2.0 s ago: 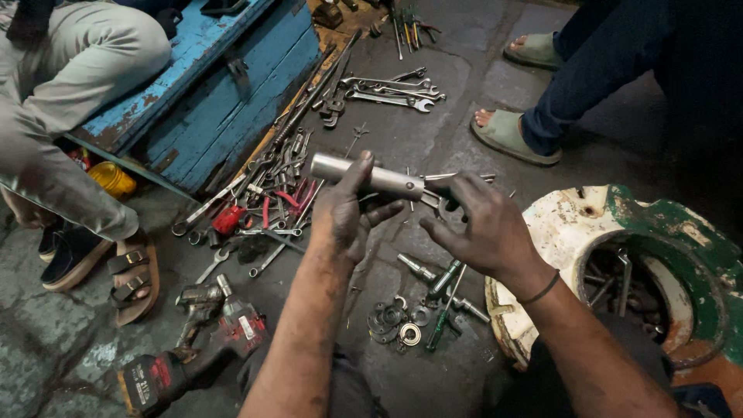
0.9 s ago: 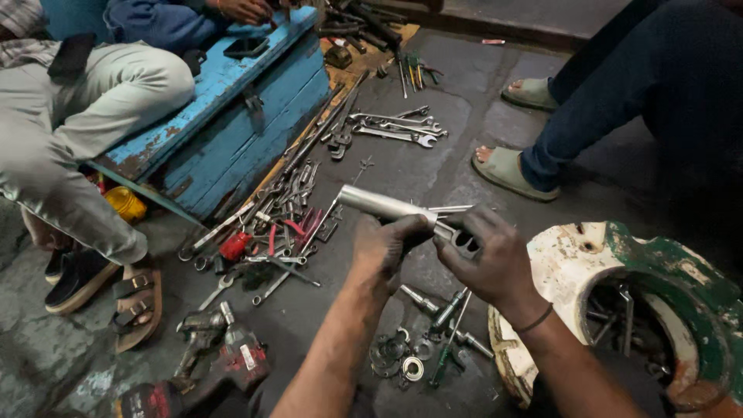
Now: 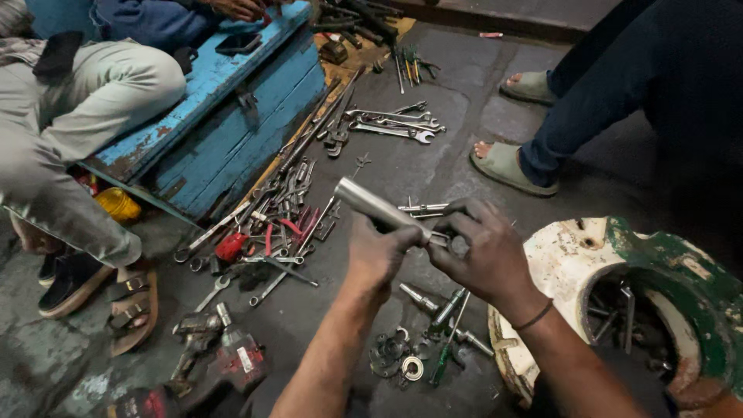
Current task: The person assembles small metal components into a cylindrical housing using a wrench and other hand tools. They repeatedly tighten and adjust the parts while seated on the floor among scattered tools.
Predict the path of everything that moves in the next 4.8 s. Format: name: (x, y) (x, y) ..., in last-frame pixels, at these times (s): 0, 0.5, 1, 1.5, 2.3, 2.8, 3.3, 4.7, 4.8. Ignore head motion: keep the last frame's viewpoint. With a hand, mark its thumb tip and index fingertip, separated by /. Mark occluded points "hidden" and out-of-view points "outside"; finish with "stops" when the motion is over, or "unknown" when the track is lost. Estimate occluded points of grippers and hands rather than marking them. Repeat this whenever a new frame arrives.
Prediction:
steel cylinder with forked connecting rod: (387, 214) (388, 216) (388, 214) (363, 214) (337, 217) (333, 217) (357, 217) (363, 209) (370, 210)
left hand: (412, 230)/(386, 208) (421, 233)/(390, 211) (421, 229)/(387, 206) (393, 226)/(375, 218) (368, 222)/(345, 216) (365, 222)/(338, 217) (390, 223)/(382, 222) (379, 199)/(372, 203) (384, 201)/(377, 204)
right hand: (428, 247)/(440, 229) (428, 267)/(439, 245) (435, 255)/(446, 237) outside/(386, 363) outside (394, 408)/(386, 376) (420, 257)/(424, 225) (448, 245)/(445, 233) (451, 243)/(448, 230)

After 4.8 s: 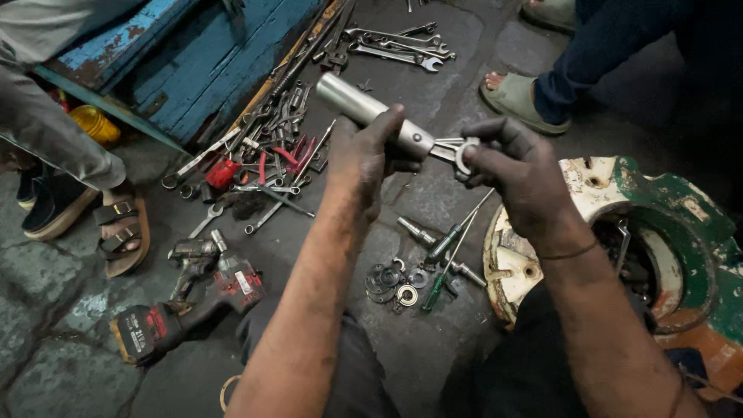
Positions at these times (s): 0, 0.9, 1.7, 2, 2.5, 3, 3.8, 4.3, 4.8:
steel cylinder with forked connecting rod: (380, 118) (416, 118) (406, 119) (375, 144) (374, 163) (391, 147) (390, 159) (403, 161) (405, 159)
left hand: (396, 107)/(387, 113) (380, 99)/(383, 105) (359, 98)/(349, 68) (348, 89)/(354, 118) (283, 61)/(314, 92) (365, 98)/(373, 116) (350, 75)/(349, 92) (364, 70)/(369, 91) (401, 109)/(400, 138)
right hand: (466, 157)/(463, 145) (496, 134)/(505, 110) (470, 151)/(470, 130) (425, 179)/(429, 163) (434, 190)/(409, 193) (431, 191)/(431, 177) (443, 195)/(434, 198) (439, 194)/(428, 193) (432, 193)/(440, 168)

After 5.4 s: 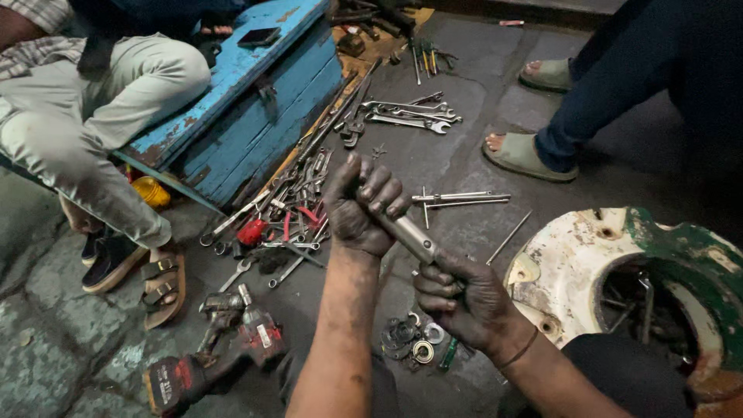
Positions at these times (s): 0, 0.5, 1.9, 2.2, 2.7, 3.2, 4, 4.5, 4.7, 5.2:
steel cylinder with forked connecting rod: (399, 225) (392, 218) (416, 212) (358, 222) (371, 223) (401, 216) (398, 214) (390, 220) (385, 222) (379, 210)
left hand: (348, 159)/(357, 179) (385, 172)/(387, 190) (386, 180)/(393, 192) (346, 170)/(346, 188) (351, 178)/(350, 195) (382, 153)/(380, 173) (366, 155)/(366, 170) (370, 155)/(371, 178) (338, 138)/(346, 153) (388, 169)/(381, 179)
right hand: (440, 254)/(431, 258) (423, 254)/(429, 232) (461, 240)/(440, 241) (392, 255)/(388, 246) (389, 261)/(400, 223) (434, 239)/(411, 254) (421, 255)/(424, 241) (410, 274)/(399, 269) (412, 275)/(405, 267) (402, 261)/(404, 246)

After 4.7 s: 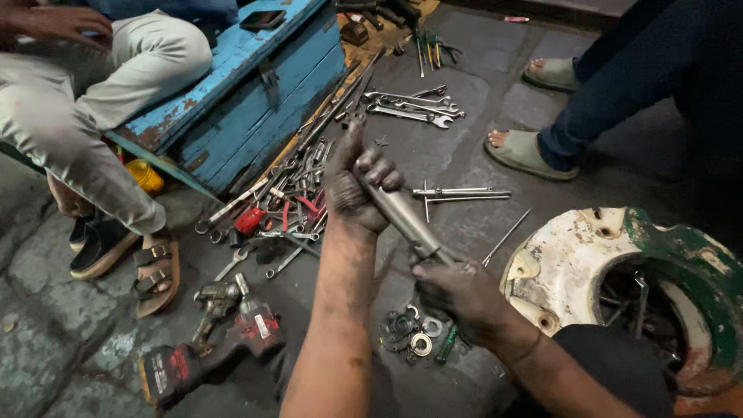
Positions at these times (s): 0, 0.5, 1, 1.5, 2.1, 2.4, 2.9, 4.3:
steel cylinder with forked connecting rod: (399, 214) (391, 202) (399, 219) (393, 199) (388, 225) (466, 173) (424, 196) (426, 219)
left hand: (355, 126)/(361, 142) (400, 160)/(393, 170) (350, 134)/(359, 150) (400, 146)/(391, 171) (328, 155)/(330, 165) (361, 156)/(370, 177) (413, 148)/(409, 156) (405, 149)/(394, 160)
right hand: (424, 267)/(417, 259) (414, 253)/(415, 238) (426, 272)/(425, 253) (411, 248)/(409, 222) (453, 281)/(452, 257) (482, 234)/(488, 221) (446, 244)/(447, 246) (457, 268)/(463, 233)

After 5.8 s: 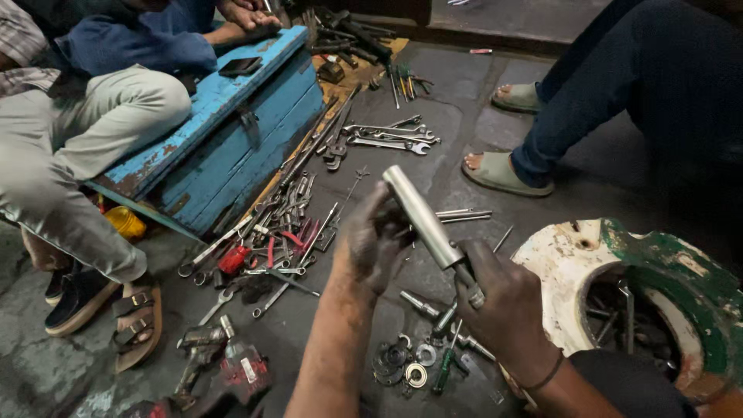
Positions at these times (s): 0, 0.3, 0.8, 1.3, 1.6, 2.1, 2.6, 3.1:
steel cylinder with forked connecting rod: (424, 221) (421, 223) (433, 204) (400, 234) (397, 260) (396, 225) (379, 265) (421, 202)
left hand: (373, 192)/(391, 196) (366, 179)/(386, 177) (344, 179)/(374, 191) (377, 170)/(383, 196) (366, 178)/(364, 194) (411, 193)/(410, 207) (304, 166)/(309, 191) (464, 226)/(455, 234)
right hand: (458, 277)/(461, 245) (447, 283)/(440, 273) (464, 264)/(453, 258) (429, 292)/(422, 291) (434, 314)/(434, 285) (424, 283)/(422, 261) (428, 325)/(416, 316) (429, 275)/(433, 283)

